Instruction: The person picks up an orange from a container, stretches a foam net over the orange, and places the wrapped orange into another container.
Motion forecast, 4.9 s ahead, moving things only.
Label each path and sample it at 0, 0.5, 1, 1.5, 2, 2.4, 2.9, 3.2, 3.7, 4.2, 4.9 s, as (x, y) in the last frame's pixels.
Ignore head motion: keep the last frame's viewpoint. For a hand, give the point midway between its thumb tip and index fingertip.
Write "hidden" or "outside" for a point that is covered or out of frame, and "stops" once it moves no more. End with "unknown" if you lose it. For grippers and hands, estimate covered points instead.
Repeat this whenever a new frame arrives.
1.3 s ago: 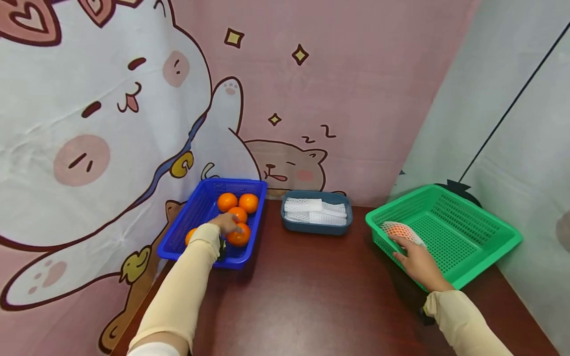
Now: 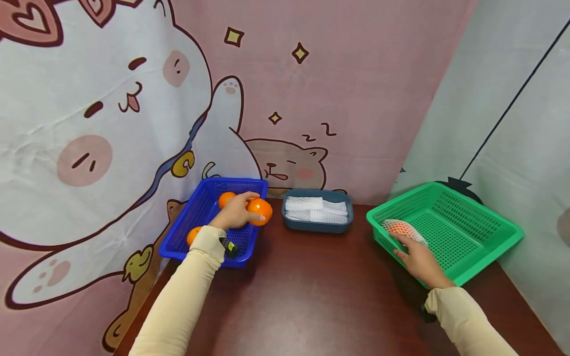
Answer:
orange: (259, 212) (290, 227) (304, 242) stops
left hand: (268, 207) (299, 223) (313, 240) (310, 244) (310, 244) (298, 238) (276, 235) (263, 236) stops
right hand: (399, 243) (399, 243) (399, 243) (399, 243) (399, 243) (399, 242) (400, 243) (399, 242) (398, 240) (375, 213) (333, 203)

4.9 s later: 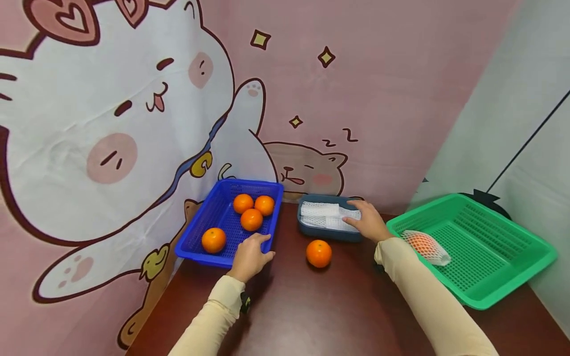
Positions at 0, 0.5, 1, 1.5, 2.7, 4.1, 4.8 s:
white foam net: (321, 210) (321, 210) (318, 210) (325, 209) (339, 244) (333, 266) (336, 271)
left hand: (279, 245) (279, 244) (279, 244) (279, 245) (297, 240) (333, 267) (345, 270)
right hand: (352, 211) (339, 213) (333, 215) (344, 212) (363, 254) (346, 252) (350, 266)

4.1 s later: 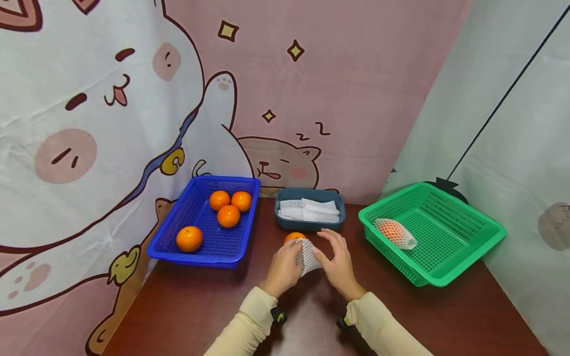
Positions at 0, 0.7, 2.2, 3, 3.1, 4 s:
orange: (295, 242) (295, 242) (296, 245) (297, 244) (296, 243) (304, 236)
white foam net: (308, 256) (311, 261) (322, 259) stops
left hand: (309, 258) (320, 259) (300, 240) (305, 242) (304, 241) (310, 234)
right hand: (320, 242) (325, 256) stops

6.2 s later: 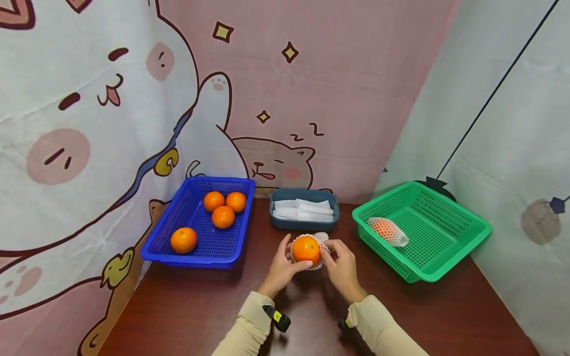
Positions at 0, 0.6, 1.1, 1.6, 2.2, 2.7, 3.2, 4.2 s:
orange: (305, 251) (301, 249) (298, 247) (297, 244) (301, 250) (310, 265) (312, 263) (314, 262)
white foam net: (318, 245) (306, 237) (303, 241) (302, 242) (304, 250) (308, 265) stops
left hand: (307, 248) (305, 245) (303, 246) (298, 243) (300, 247) (312, 259) (306, 252) (304, 254)
right hand: (327, 248) (323, 250) (315, 263) (309, 270) (318, 261) stops

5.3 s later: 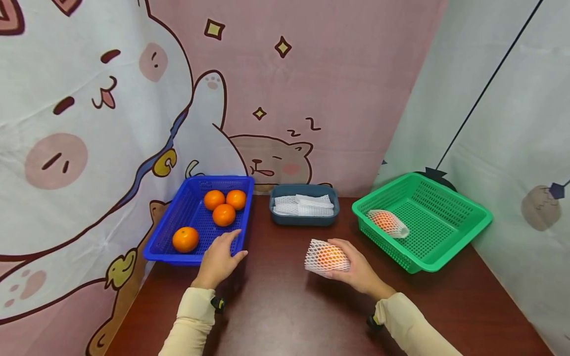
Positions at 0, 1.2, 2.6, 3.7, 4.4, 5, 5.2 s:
orange: (330, 258) (408, 231) (409, 241) hidden (421, 244) stops
white foam net: (326, 258) (403, 230) (406, 238) hidden (425, 245) stops
right hand: (333, 257) (412, 232) (414, 239) (398, 223) (375, 228) stops

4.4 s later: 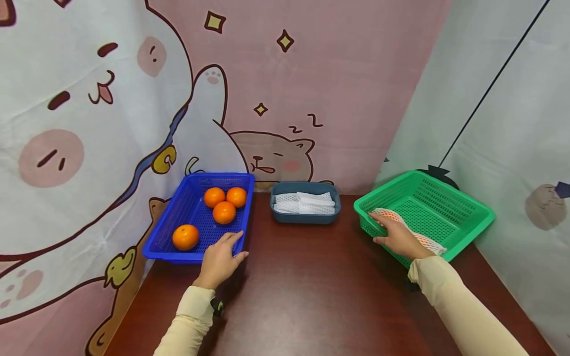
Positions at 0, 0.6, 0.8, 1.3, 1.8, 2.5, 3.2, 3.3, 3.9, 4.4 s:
orange: (185, 237) (185, 237) (185, 237) (185, 237) (189, 233) (193, 235) (204, 222) (208, 220) (251, 213) (286, 222)
left hand: (252, 243) (252, 242) (250, 238) (214, 227) (201, 231) (204, 235) (214, 220) (218, 218) (262, 212) (296, 222)

